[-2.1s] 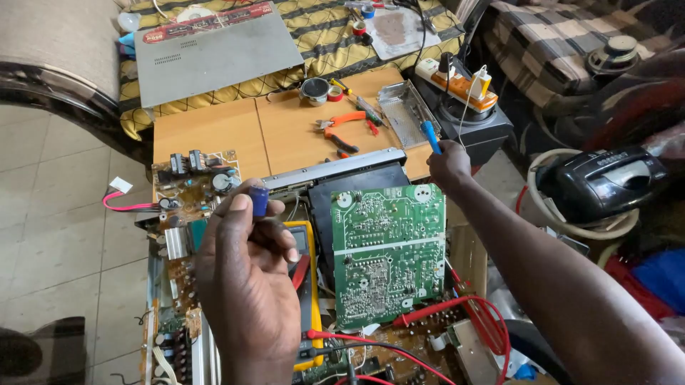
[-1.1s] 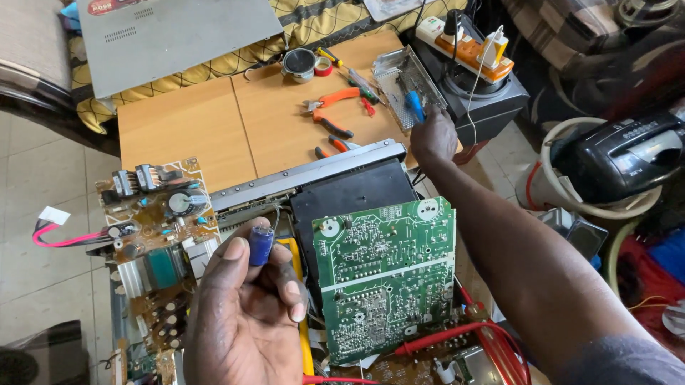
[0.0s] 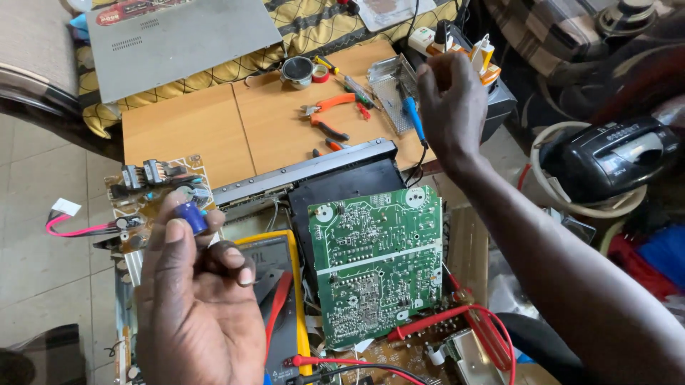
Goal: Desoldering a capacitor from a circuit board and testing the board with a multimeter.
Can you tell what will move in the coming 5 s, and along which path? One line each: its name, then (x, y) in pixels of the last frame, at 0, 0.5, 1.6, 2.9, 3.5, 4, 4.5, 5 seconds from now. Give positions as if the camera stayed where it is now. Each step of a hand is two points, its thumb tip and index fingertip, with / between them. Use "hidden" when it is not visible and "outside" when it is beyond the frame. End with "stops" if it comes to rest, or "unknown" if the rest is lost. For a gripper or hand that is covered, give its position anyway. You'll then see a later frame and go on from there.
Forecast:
blue cylindrical capacitor: (193, 218) (150, 240) (139, 254) (417, 283) (411, 284) (412, 288) (415, 279) (407, 285)
red multimeter probe: (278, 302) (263, 350) (274, 379) outside stops
left hand: (177, 232)/(181, 200) (123, 246)/(141, 224) (104, 270)/(127, 240) (409, 285)/(421, 259) (396, 286)/(413, 250) (401, 284)/(418, 265) (409, 292)/(417, 247) (428, 301)/(429, 257)
right hand: (424, 72)/(430, 68) (255, 295)/(272, 289) (269, 302)/(267, 306) (444, 272)/(441, 265) (441, 263)/(445, 252) (441, 271)/(444, 273) (447, 255)/(451, 253) (452, 280)/(444, 267)

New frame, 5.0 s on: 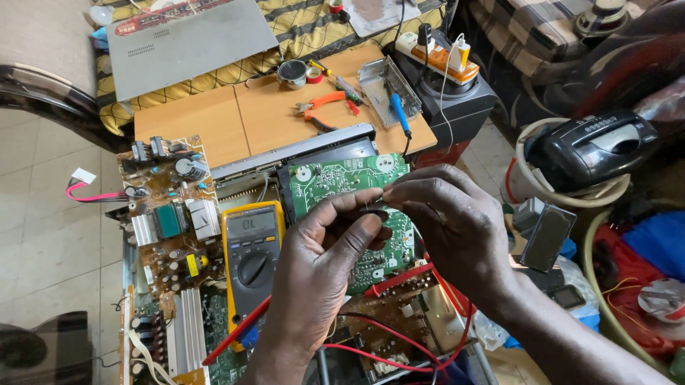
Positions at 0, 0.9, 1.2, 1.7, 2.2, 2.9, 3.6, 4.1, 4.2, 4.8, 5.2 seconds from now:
left hand: (376, 221)/(383, 193) (369, 221)/(367, 187) (376, 224)/(371, 199) (379, 225)/(378, 202) (373, 223)/(368, 198) (375, 223)/(370, 194) (375, 220)/(370, 195) (366, 218)/(368, 190) (363, 218)/(367, 190) (364, 217)/(371, 195) (364, 218)/(371, 188)
right hand: (397, 204)/(391, 195) (388, 203)/(388, 195) (390, 208)/(385, 201) (384, 211)/(388, 211) (383, 209)/(382, 203) (383, 214)/(381, 208) (391, 202)/(386, 197) (391, 201)/(392, 202) (390, 200)/(394, 196) (392, 203)/(386, 201) (391, 202)/(386, 197)

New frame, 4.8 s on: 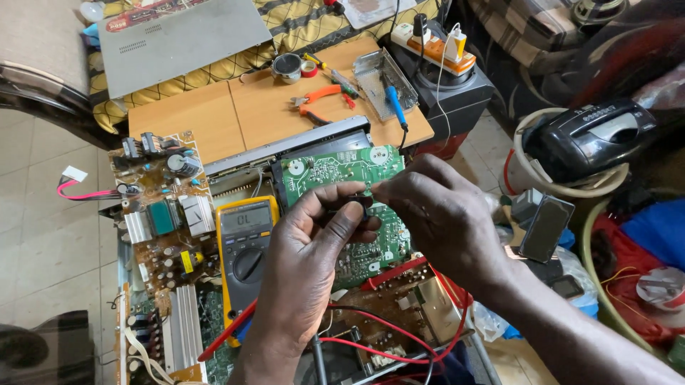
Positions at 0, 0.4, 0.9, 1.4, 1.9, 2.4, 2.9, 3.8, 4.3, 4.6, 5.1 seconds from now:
left hand: (356, 210)/(364, 187) (357, 211)/(364, 180) (346, 204)/(359, 180) (357, 208)/(365, 182) (351, 207)/(359, 177) (343, 203)/(352, 179) (362, 216)/(360, 180) (379, 225)/(365, 192) (385, 227)/(372, 191) (355, 207)/(365, 183) (348, 201)/(365, 185)
right hand: (385, 195)/(379, 193) (384, 194)/(378, 189) (382, 201)/(384, 196) (381, 200)/(381, 199) (384, 194)/(389, 201) (383, 190)/(382, 176) (381, 194)/(380, 185) (381, 194)/(383, 197) (374, 208)/(379, 198) (389, 185)/(392, 181) (379, 196)/(377, 192)

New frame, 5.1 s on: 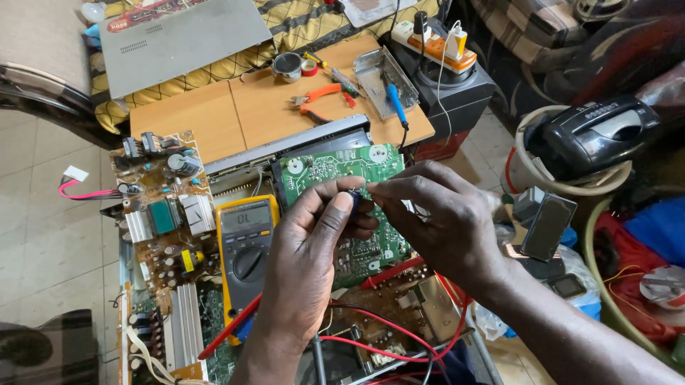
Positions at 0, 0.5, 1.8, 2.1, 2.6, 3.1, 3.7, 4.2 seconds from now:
left hand: (346, 198)/(364, 183) (355, 201)/(369, 182) (367, 211)/(366, 190) (368, 209)/(368, 189) (363, 205)/(368, 189) (348, 200)/(361, 183) stops
right hand: (378, 194)/(375, 190) (370, 210)/(380, 195) (380, 199)/(379, 198) (371, 203)/(381, 209) (377, 200)/(381, 200) (381, 198)/(382, 197) (379, 202)/(381, 194) (376, 209)/(381, 197)

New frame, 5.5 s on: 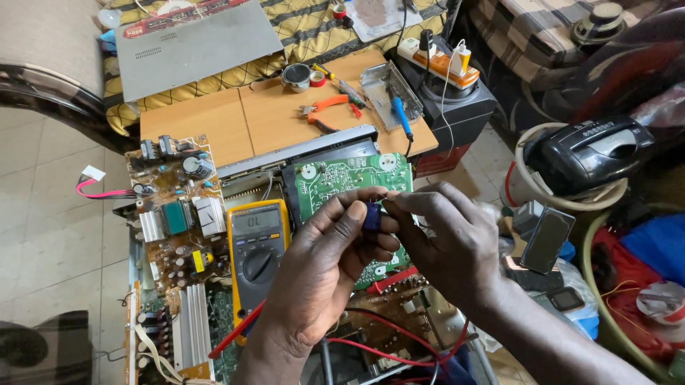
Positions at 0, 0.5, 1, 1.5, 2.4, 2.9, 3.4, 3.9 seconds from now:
blue cylindrical capacitor: (371, 216) (367, 211) (368, 212) (370, 214) (374, 217) (370, 214) (379, 229) (388, 215)
left hand: (359, 209)/(383, 195) (357, 208)/(367, 190) (360, 209)/(375, 191) (363, 209)/(379, 198) (363, 208)/(383, 198) (360, 209)/(379, 192) (373, 224)/(369, 217) (366, 234)/(371, 209)
right hand: (390, 206)/(398, 201) (395, 197)/(397, 191) (393, 201)/(392, 194) (391, 213)/(387, 204) (391, 212)/(386, 203) (412, 184)/(411, 166) (367, 249)/(381, 215) (390, 232)/(375, 203)

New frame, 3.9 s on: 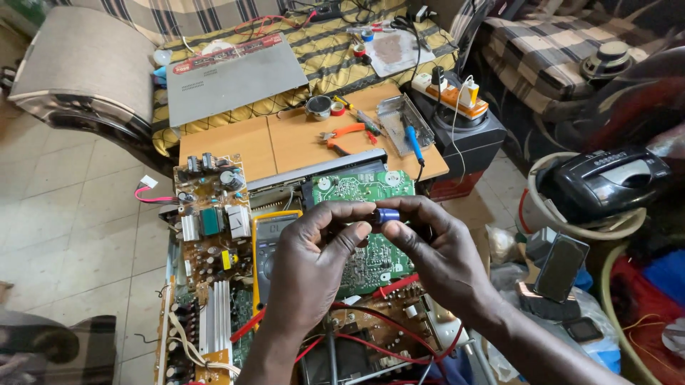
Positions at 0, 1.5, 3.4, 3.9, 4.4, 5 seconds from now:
blue cylindrical capacitor: (386, 216) (415, 202) (348, 259) (350, 257) (394, 209) (404, 214)
green and brown circuit board: (366, 237) (365, 233) hidden (289, 240) (307, 224) (331, 205)
left hand: (367, 230)/(372, 209) (315, 238)/(312, 229) unknown
right hand: (388, 230)/(378, 208) (414, 203)/(410, 211) (355, 271)/(363, 259) (357, 266)/(363, 255) (394, 224)/(387, 197) (397, 227)/(402, 211)

